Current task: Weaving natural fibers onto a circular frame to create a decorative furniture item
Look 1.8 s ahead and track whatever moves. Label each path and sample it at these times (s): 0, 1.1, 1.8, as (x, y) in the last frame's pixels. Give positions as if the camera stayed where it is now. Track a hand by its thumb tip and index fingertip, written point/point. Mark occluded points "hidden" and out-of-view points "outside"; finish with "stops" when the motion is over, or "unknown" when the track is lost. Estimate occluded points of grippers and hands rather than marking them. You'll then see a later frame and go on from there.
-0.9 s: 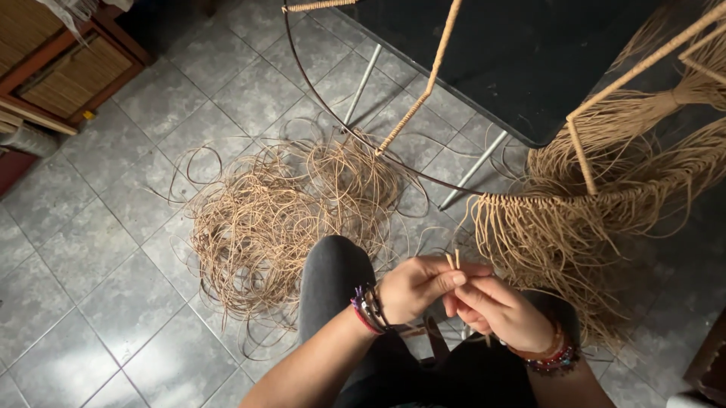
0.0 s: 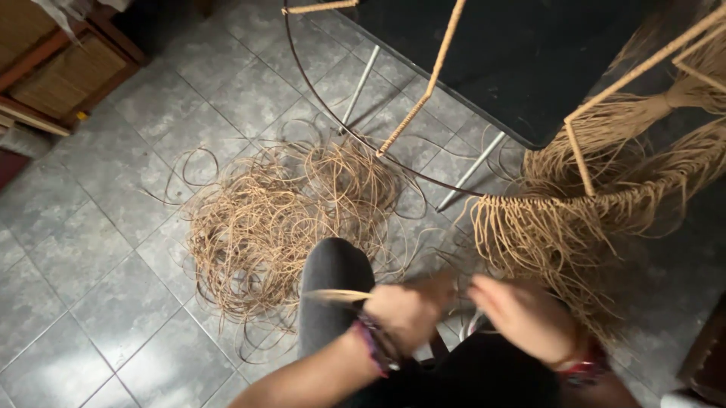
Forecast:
folded tan fiber strand: (365, 297) (357, 296) (416, 263)
left hand: (443, 295)/(444, 269) (421, 293)/(418, 290) (389, 268)/(385, 267)
right hand: (478, 296)/(470, 285) (467, 286)/(466, 273) (478, 279)/(487, 285)

